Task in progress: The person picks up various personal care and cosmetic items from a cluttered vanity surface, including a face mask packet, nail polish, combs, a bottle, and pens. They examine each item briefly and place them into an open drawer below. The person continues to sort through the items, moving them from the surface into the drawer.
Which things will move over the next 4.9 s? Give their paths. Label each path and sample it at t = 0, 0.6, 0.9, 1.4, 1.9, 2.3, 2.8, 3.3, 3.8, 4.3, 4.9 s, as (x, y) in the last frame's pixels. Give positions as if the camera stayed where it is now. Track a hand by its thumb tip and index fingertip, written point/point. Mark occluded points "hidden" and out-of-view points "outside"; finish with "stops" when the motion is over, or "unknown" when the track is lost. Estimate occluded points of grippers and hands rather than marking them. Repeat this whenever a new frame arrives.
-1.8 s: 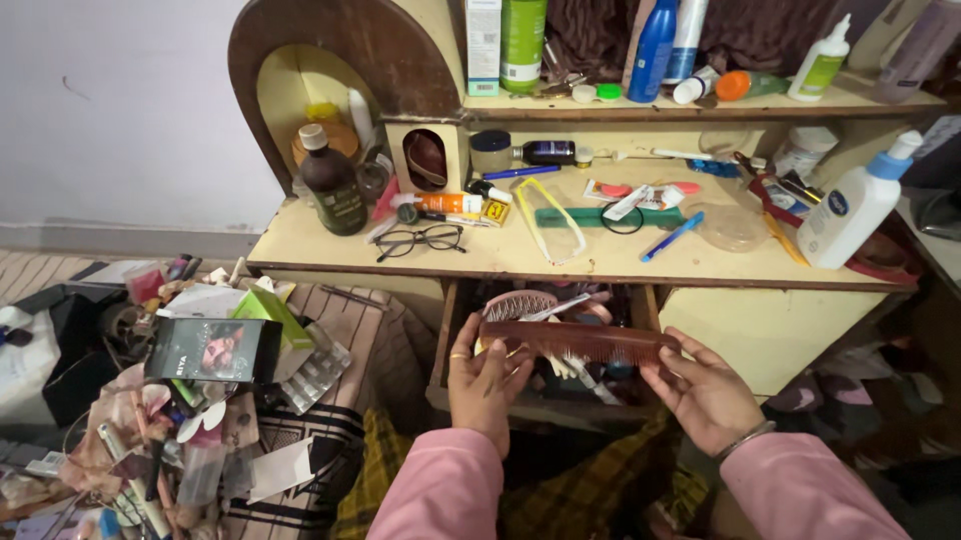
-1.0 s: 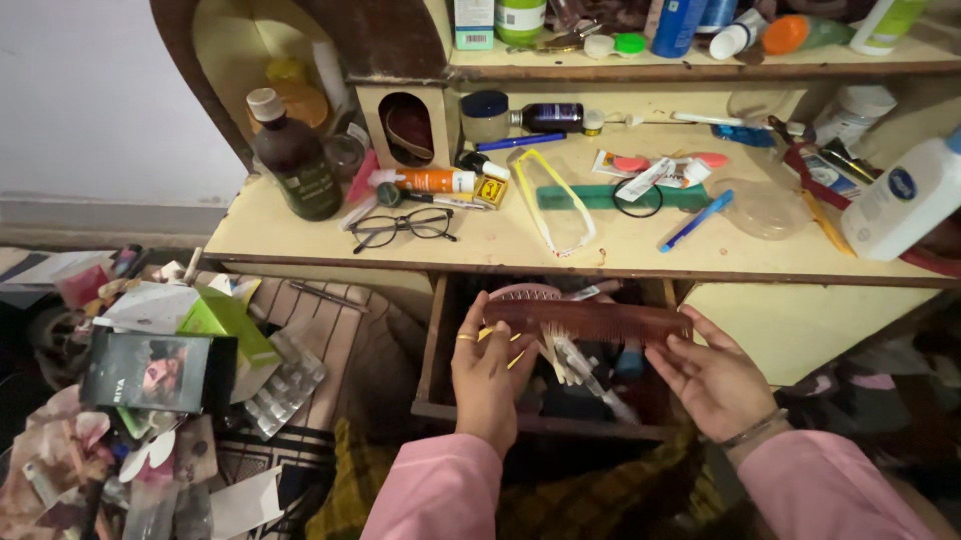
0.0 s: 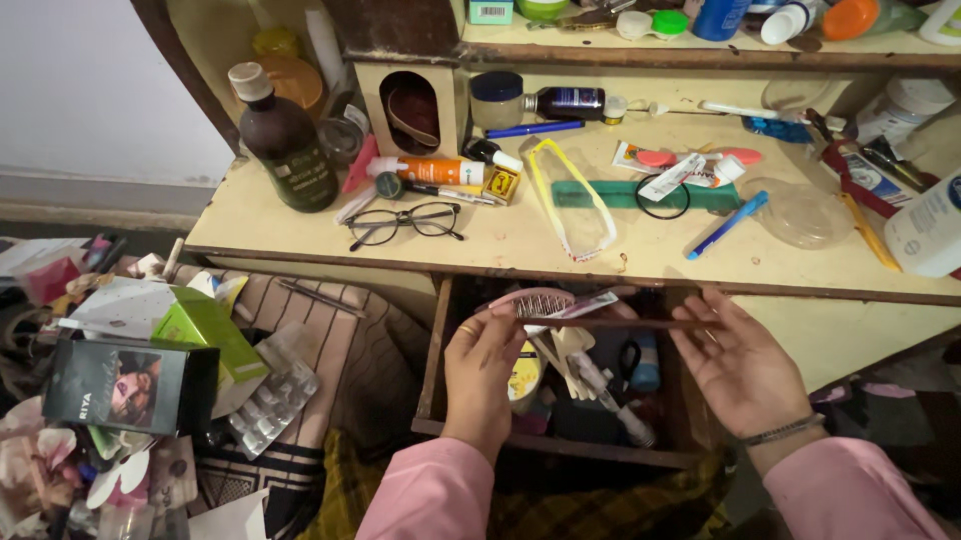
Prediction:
brown comb: (616, 322) (614, 322) (619, 332) (621, 330) (605, 323) (597, 322) (594, 329) (568, 368) hidden hidden hidden
left hand: (508, 313)/(516, 307) (507, 317)/(505, 301) (494, 309)/(509, 298) (508, 315)/(513, 294) (501, 313)/(502, 299) (493, 314)/(493, 298) (487, 321)/(489, 306) (490, 325)/(498, 328) (511, 347)/(502, 348) (534, 314)/(525, 299) (582, 281)/(570, 255)
right hand: (732, 306)/(712, 295) (718, 314)/(718, 285) (716, 313)/(711, 291) (711, 322)/(699, 309) (698, 324)/(689, 303) (691, 324)/(683, 305) (684, 330)/(676, 317) (639, 373)/(632, 361) (628, 405)/(612, 394) (657, 315)/(648, 305) (713, 247)/(711, 232)

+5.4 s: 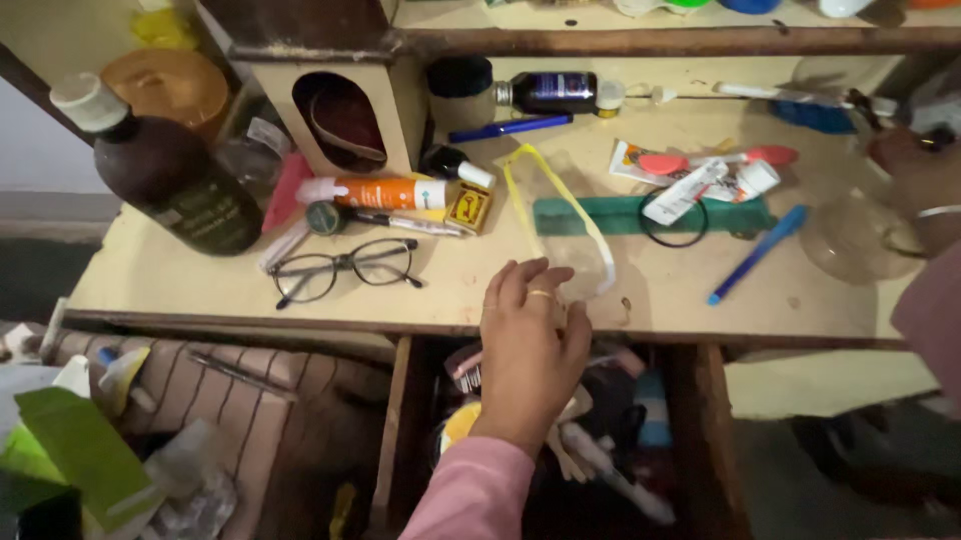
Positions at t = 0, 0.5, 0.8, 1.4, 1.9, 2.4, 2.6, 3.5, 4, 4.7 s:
white jar with blue label: hidden hidden hidden (899, 97) (896, 116) (897, 125) (880, 130) (769, 180) (628, 301) (615, 470)
left hand: (579, 310)/(567, 275) (558, 290)/(549, 255) (557, 286)/(550, 254) (554, 285)/(547, 253) (553, 286)/(544, 256) (560, 281)/(548, 252) (564, 281)/(552, 251) (590, 295)/(564, 255) (584, 326)/(559, 261) (615, 505)/(562, 409)
right hand: (765, 177)/(790, 140) (725, 173)/(745, 129) (761, 163)/(791, 114) (879, 133)/(938, 56) (870, 154)/(922, 77) (882, 165)/(920, 86) (863, 169)/(900, 95) (800, 200)/(882, 154) (693, 300)/(688, 256) (680, 394)/(625, 442)

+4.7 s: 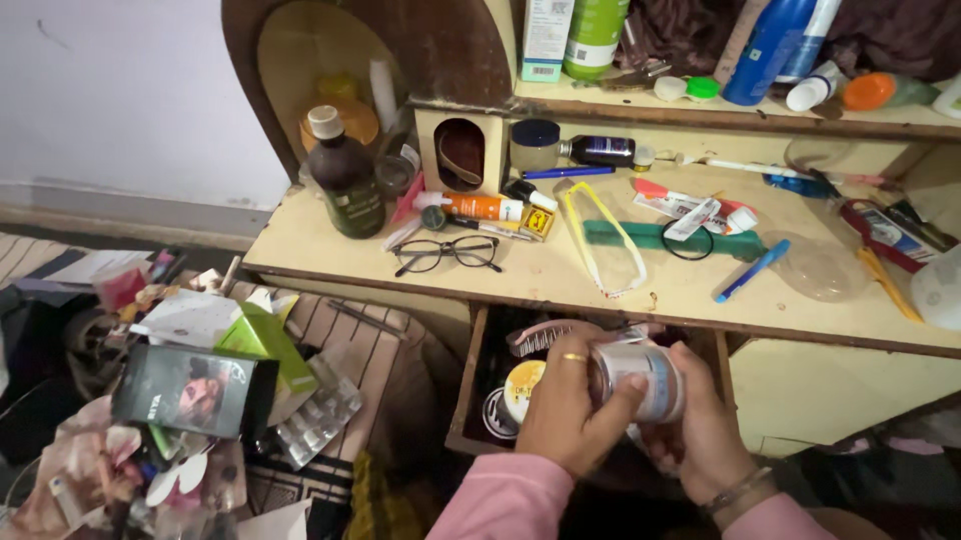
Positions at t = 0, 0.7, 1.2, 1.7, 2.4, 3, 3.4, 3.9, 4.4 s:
white jar with blue label: (637, 381) (618, 358) (612, 351) (612, 346) (622, 348) (617, 349) (641, 351) (644, 361) (640, 363)
left hand: (637, 384)/(602, 333) (570, 323)/(603, 348) (568, 317)/(602, 354) (600, 323)/(587, 311) (585, 319)/(596, 326) (584, 323)/(592, 327) (610, 346)/(607, 342) (616, 352)/(596, 327) (622, 362)/(611, 319)
right hand: (685, 348)/(644, 388) (657, 351)/(644, 326) (650, 348)/(641, 316) (662, 326)/(625, 352) (658, 329)/(640, 314) (654, 323)/(628, 326) (685, 315)/(667, 311) (673, 331)/(632, 334) (671, 326)/(634, 319)

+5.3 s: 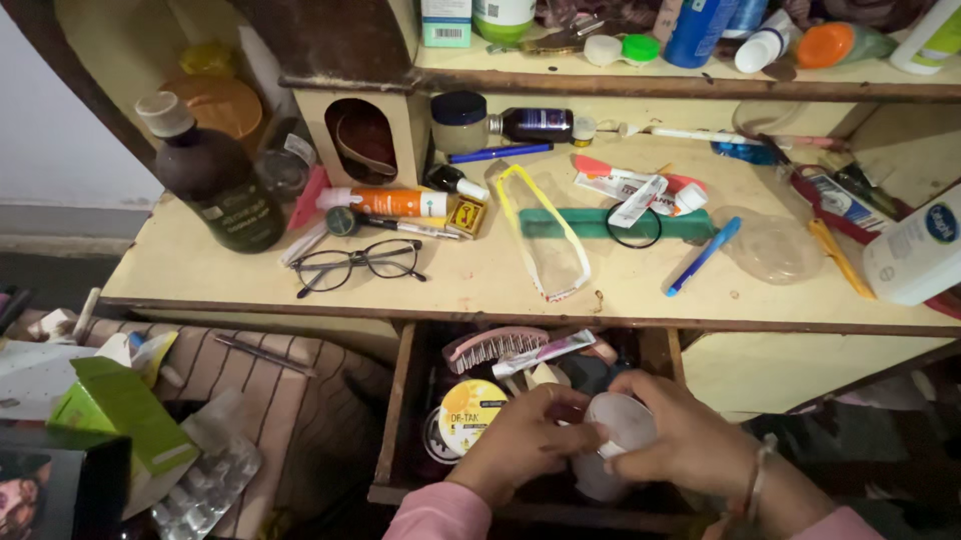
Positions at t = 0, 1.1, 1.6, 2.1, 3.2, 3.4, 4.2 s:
white jar with blue label: (613, 442) (626, 436) (637, 456) (637, 456) hidden hidden hidden
white Cetaphil pump bottle: (917, 247) (917, 247) (917, 247) (917, 247) outside outside outside
left hand: (603, 435)/(592, 412) (616, 389)/(584, 423) (598, 359)/(580, 323) (632, 342)/(611, 294) (884, 250)/(866, 205) (859, 254)/(845, 214) outside
right hand: (611, 468)/(605, 396) (643, 479)/(626, 388) (610, 416)/(621, 320) (668, 340)/(713, 266) (882, 241)/(958, 222) (891, 247)/outside outside

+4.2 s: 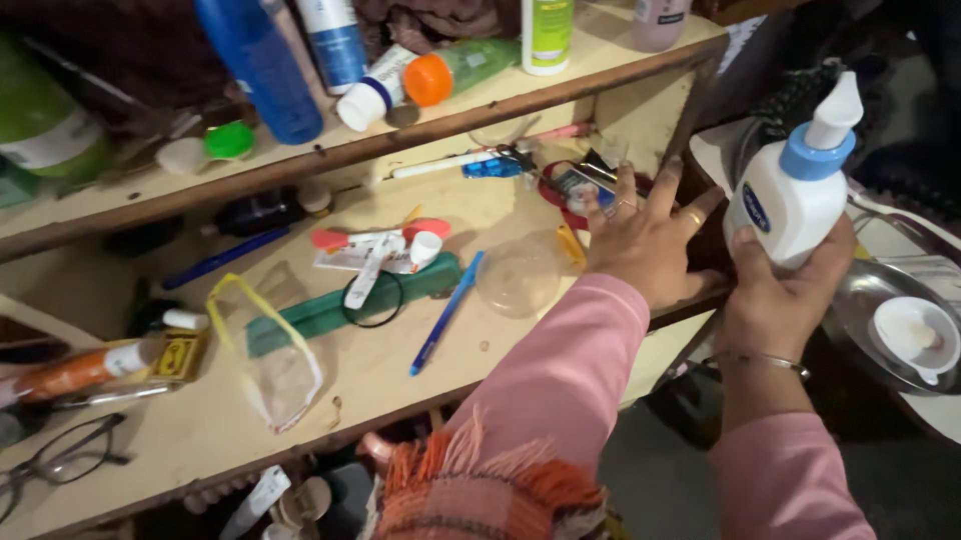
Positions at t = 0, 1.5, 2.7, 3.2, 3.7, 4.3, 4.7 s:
white Cetaphil pump bottle: (788, 195) (771, 203) (657, 166) (642, 153) (646, 145) (638, 166) (638, 166)
red ribbon band: (562, 201) (492, 229) (484, 215) (482, 218) (484, 212) (476, 211) (475, 223)
orange plastic razor: (572, 245) (477, 272) (463, 268) (463, 268) (463, 268) hidden hidden
left hand: (707, 285)/(716, 192) (646, 244)/(624, 177) (586, 242)/(545, 204) (586, 242)/(544, 208) (587, 243)/(549, 224) (466, 291)/(462, 258) (358, 394)/(330, 340)
right hand: (742, 241)/(820, 206) (717, 230)/(801, 201) (661, 204)/(654, 171) (644, 178)/(684, 115) (604, 177)/(716, 101) (488, 301)/(484, 246) (455, 320)/(504, 250)

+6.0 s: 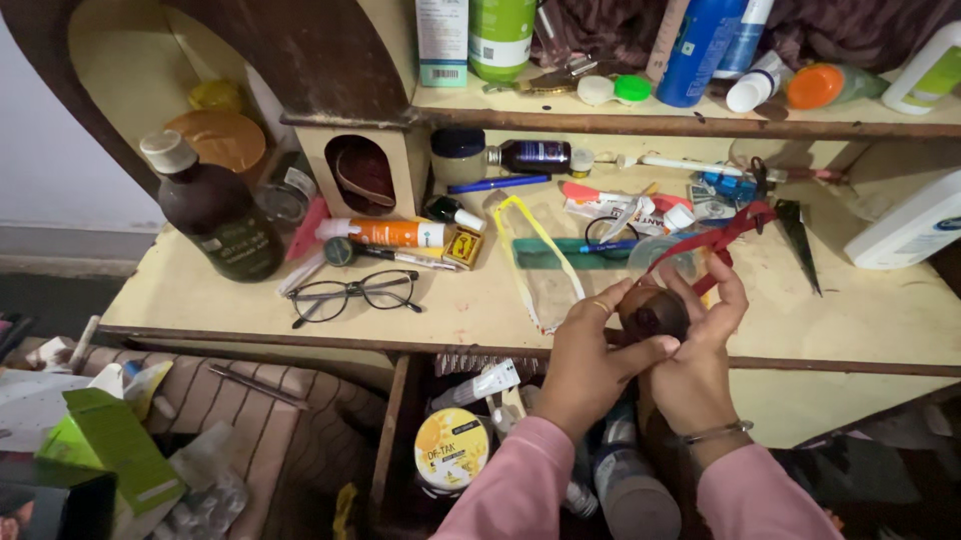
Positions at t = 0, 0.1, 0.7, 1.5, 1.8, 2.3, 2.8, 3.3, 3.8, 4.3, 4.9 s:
small round brown pot: (653, 315) (646, 313) (567, 296) (298, 367) (267, 375) (270, 390) (246, 405) (219, 422) stops
clear pouch with yellow and white trim: (541, 264) (541, 264) (541, 264) (541, 264) (541, 264) (541, 264) (541, 264) (541, 264) (541, 240) (576, 236) (562, 285)
red ribbon band: (718, 243) (717, 241) (697, 252) (546, 324) stops
left hand: (673, 345)/(628, 279) (673, 348)/(631, 285) (606, 313)/(557, 281) (337, 375)/(298, 345) (303, 388)/(262, 362) (272, 394)/(257, 389) (260, 375)/(216, 353) (385, 339)/(350, 289) (499, 315)/(485, 258) (513, 297)/(489, 254) (550, 310)/(545, 283)
right hand: (636, 328)/(712, 262) (633, 329)/(701, 265) (633, 329)/(674, 266) (372, 388)/(356, 308) (322, 404)/(309, 338) (284, 416)/(274, 366) (278, 412)/(265, 359) (427, 349)/(440, 286) (531, 292)/(537, 246) (581, 257)/(584, 228) (592, 309)/(584, 290)

